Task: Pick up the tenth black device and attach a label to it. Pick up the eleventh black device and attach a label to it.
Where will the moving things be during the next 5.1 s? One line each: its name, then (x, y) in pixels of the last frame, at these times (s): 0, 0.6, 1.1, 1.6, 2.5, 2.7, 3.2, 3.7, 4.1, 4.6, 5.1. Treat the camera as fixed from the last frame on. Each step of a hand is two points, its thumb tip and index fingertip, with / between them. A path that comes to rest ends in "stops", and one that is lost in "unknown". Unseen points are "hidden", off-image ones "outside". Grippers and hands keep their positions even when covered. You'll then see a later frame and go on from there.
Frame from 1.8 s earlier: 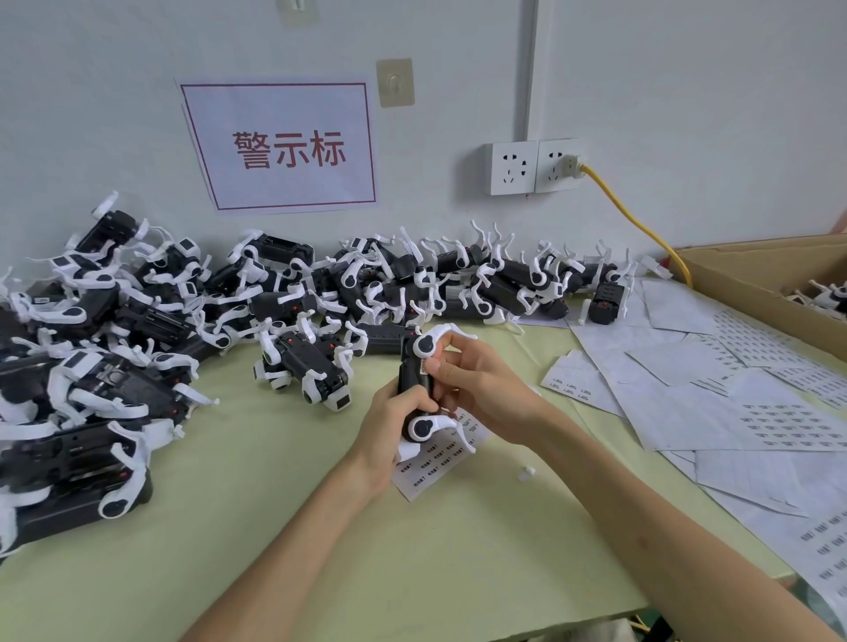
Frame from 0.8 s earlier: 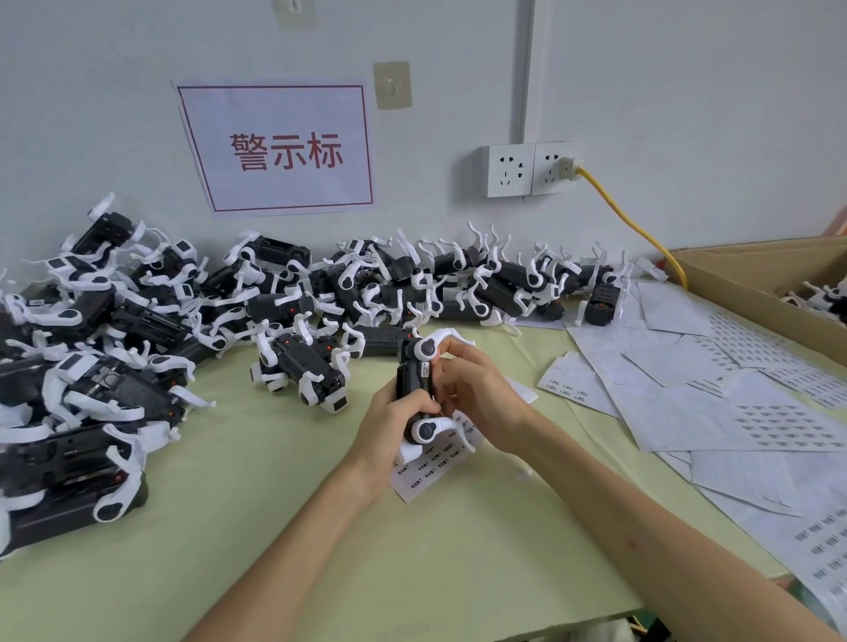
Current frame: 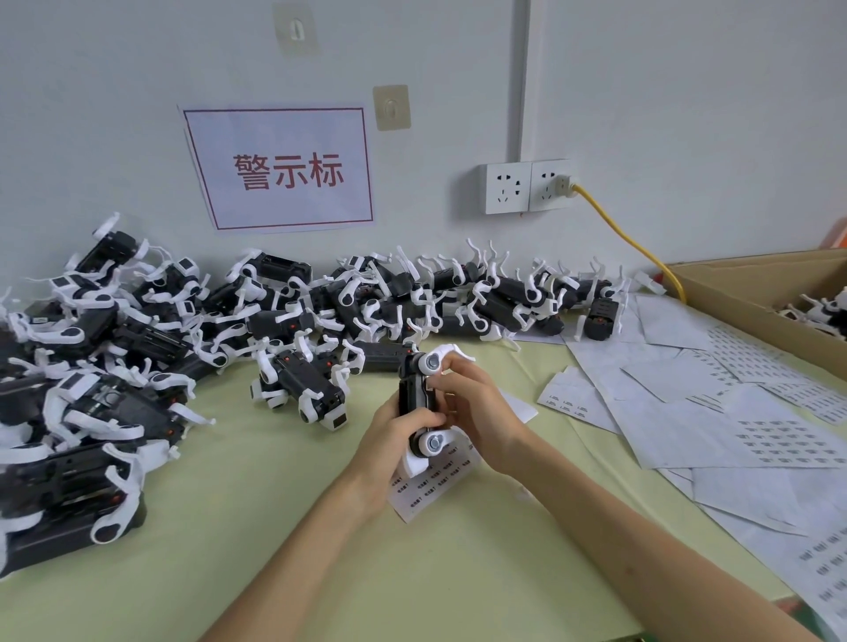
black device with white legs: (418, 400) (411, 388) (410, 389) (418, 402) (422, 333) (521, 275) hidden hidden hidden hidden hidden
black device with white legs: (306, 380) (306, 380) (306, 380) (306, 380) (306, 380) (306, 380) (303, 378) (301, 376) (338, 381) (379, 370) (424, 350)
left hand: (444, 418)/(449, 407) (429, 388)/(443, 383) (440, 389)/(444, 381) (417, 365)/(451, 404) (350, 348)/(385, 351) (357, 358)/(382, 356) (331, 366)/(341, 359) (308, 397)/(308, 374) (310, 366)/(341, 388) (299, 348)/(332, 355) (324, 338)/(364, 356)
right hand: (427, 387)/(429, 382) (447, 342)/(433, 348) (463, 338)/(446, 354) (456, 333)/(428, 363) (462, 335)/(444, 346) (550, 284)/(532, 302) (699, 310)/(685, 306) (460, 358)/(443, 361) (443, 377)/(426, 385) (392, 423)/(405, 343) (412, 379)/(428, 318)

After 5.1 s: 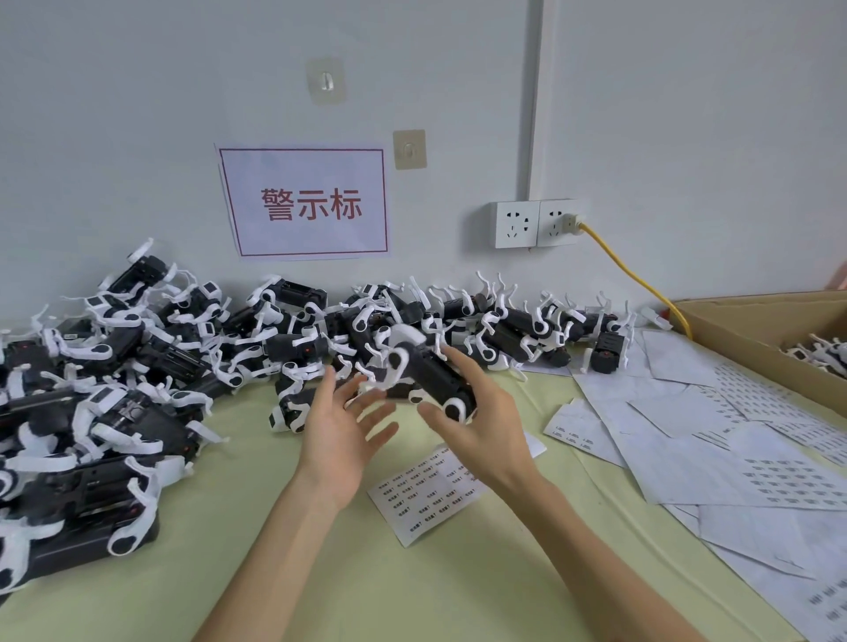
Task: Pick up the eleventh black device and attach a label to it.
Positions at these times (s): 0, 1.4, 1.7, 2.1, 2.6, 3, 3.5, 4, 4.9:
black device with white legs: (435, 377) (400, 391) (376, 385) (390, 380) (440, 355) (415, 418) (387, 404) (376, 405) (393, 414)
white label sheet: (446, 484) (446, 484) (446, 484) (446, 484) (446, 484) (446, 484) (446, 484) (434, 483) (426, 486)
left hand: (339, 362)/(376, 381) (387, 376)/(410, 383) (363, 370)/(398, 382) (371, 369)/(403, 373) (344, 384)/(379, 392) (390, 383)/(429, 416) (383, 379)/(415, 387) (381, 378)/(413, 387) (404, 390)/(433, 400)
right hand: (423, 405)/(439, 346) (407, 411)/(395, 370) (413, 408)/(393, 389) (392, 426)/(410, 369) (441, 380)/(465, 344) (453, 361)/(432, 369) (476, 436)/(493, 408) (452, 428)/(449, 385) (441, 405)/(442, 395)

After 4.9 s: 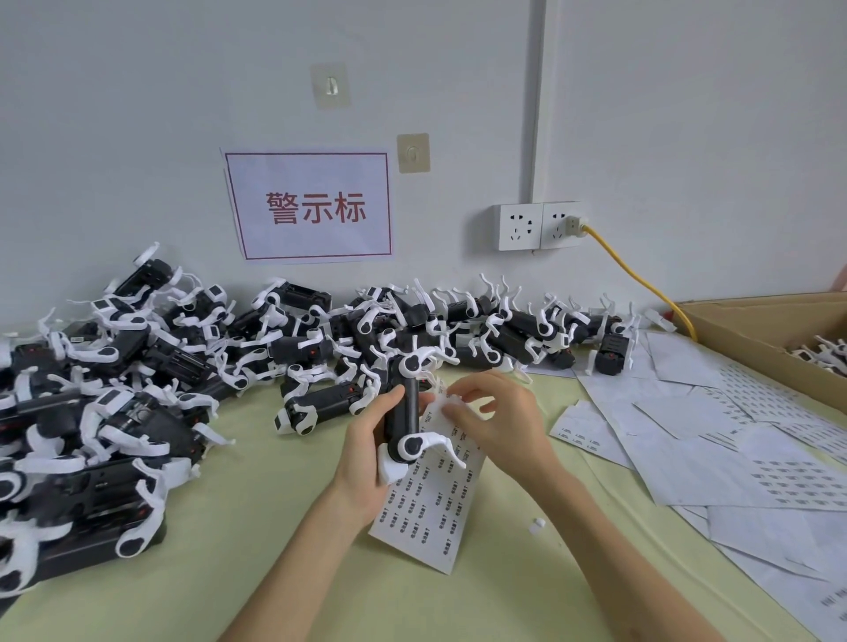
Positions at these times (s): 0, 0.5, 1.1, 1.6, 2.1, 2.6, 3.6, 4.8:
right hand: (447, 406)/(448, 396) (446, 404)/(452, 407) (451, 398)/(453, 411) (455, 395)/(453, 407) (444, 402)/(450, 411) (462, 392)/(457, 401) (457, 389)/(452, 371) (441, 394)/(440, 408)

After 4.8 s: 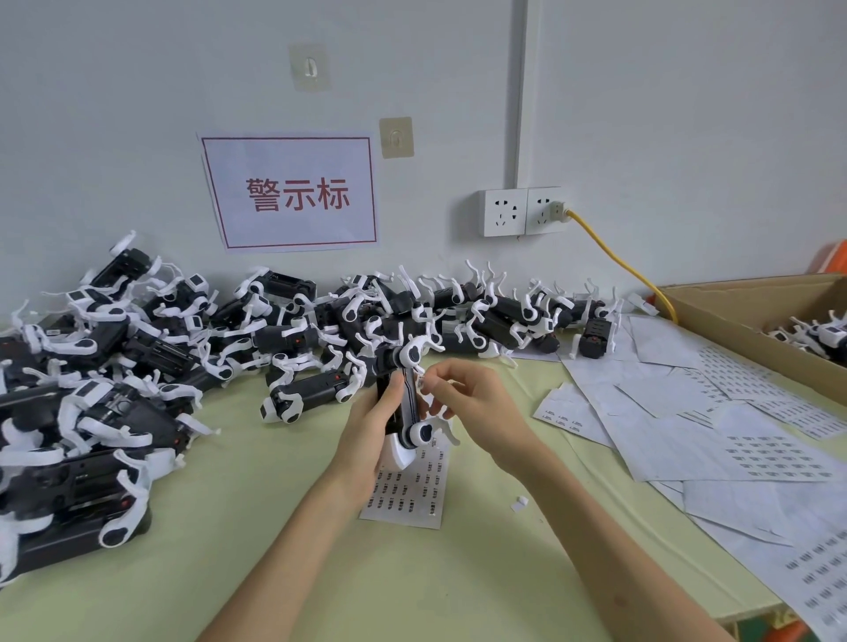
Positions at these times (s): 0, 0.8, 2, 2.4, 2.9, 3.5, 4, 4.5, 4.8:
black device with white legs: (400, 397) (403, 399) (402, 396) (405, 376) (395, 295) (410, 301) (415, 304) (414, 322) (416, 319)
small white label: hidden hidden hidden (408, 345) (396, 252) (403, 243) (406, 249) (408, 256) (407, 258)
left hand: (407, 367)/(432, 382) (412, 379)/(427, 379) (426, 381)/(429, 370) (395, 334)/(433, 344) (382, 248)/(414, 247) (393, 241)/(426, 251) (394, 236)/(425, 247) (395, 246)/(426, 258) (388, 238)/(422, 244)
right hand: (425, 379)/(424, 393) (427, 376)/(426, 390) (422, 378)/(425, 391) (405, 346)/(412, 356) (393, 258)/(403, 261) (403, 247)/(407, 253) (409, 239)/(411, 253) (410, 254)/(419, 274) (396, 240)/(404, 266)

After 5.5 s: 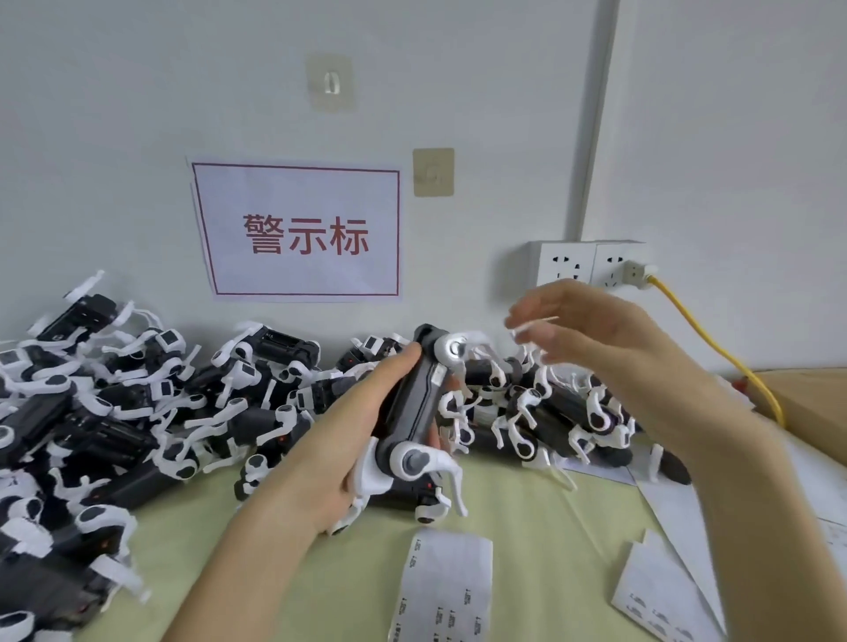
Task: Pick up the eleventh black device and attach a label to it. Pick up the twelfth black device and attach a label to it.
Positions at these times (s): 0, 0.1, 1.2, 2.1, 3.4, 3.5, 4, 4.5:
black device with white legs: (413, 405) (424, 417) outside hidden hidden hidden hidden hidden
black device with white legs: hidden hidden (291, 523) (356, 460) (457, 374) (458, 395) (389, 412) (323, 608)
white label sheet: (442, 613) (442, 613) (442, 613) (442, 613) (442, 613) (442, 613) (442, 613) outside
small white label: (438, 375) (455, 391) hidden hidden hidden hidden hidden hidden
left hand: (424, 349)/(468, 391) (440, 362)/(477, 413) (324, 539)/(321, 503) (347, 368)/(354, 389) (411, 344)/(467, 379) (432, 355)/(480, 381) (396, 381)/(419, 386) (351, 530)/(386, 582)
right hand: (526, 332)/(512, 318) (489, 372)/(462, 325) (793, 329)/(729, 298) (492, 338)/(466, 350) (487, 315)/(462, 285) (473, 328)/(444, 297) (450, 534)/(452, 502) (472, 583)/(473, 505)

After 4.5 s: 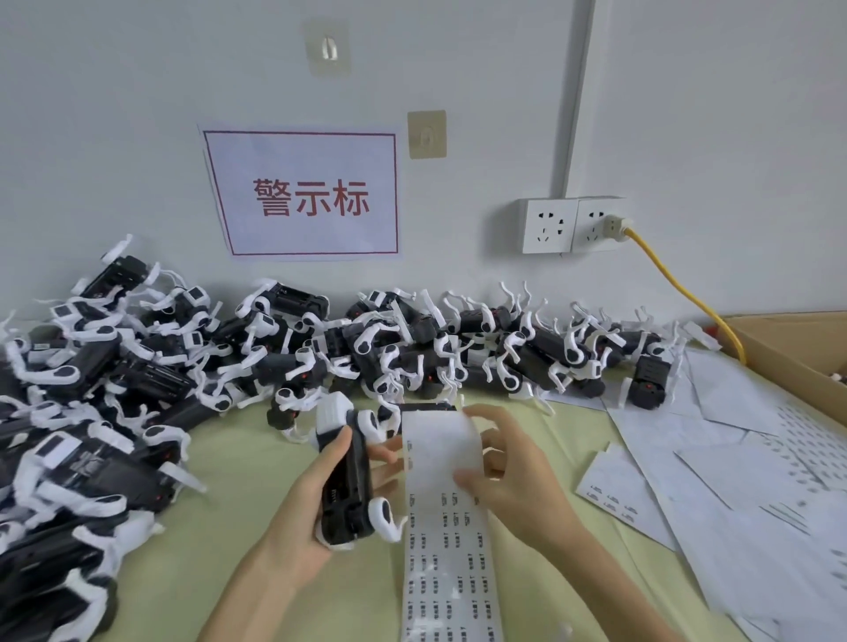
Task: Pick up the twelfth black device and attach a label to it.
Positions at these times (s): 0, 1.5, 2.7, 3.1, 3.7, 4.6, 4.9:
black device with white legs: (347, 479) (420, 530) (401, 506) (401, 505) (401, 500) (398, 443) (432, 413)
white label sheet: (447, 536) (453, 554) (451, 544) (453, 545) (452, 545) (436, 552) (436, 552)
left hand: (365, 428)/(394, 468) (456, 517)/(451, 535) (424, 468)/(434, 494) (431, 464)/(438, 489) (426, 465)/(435, 486) (400, 448)/(440, 434) (409, 516)/(443, 497)
right hand: (462, 475)/(462, 415) (470, 450)/(469, 460) (463, 439)/(462, 419) (460, 447)/(463, 447) (462, 450)/(461, 454) (408, 499)/(443, 404) (455, 451)/(494, 387)

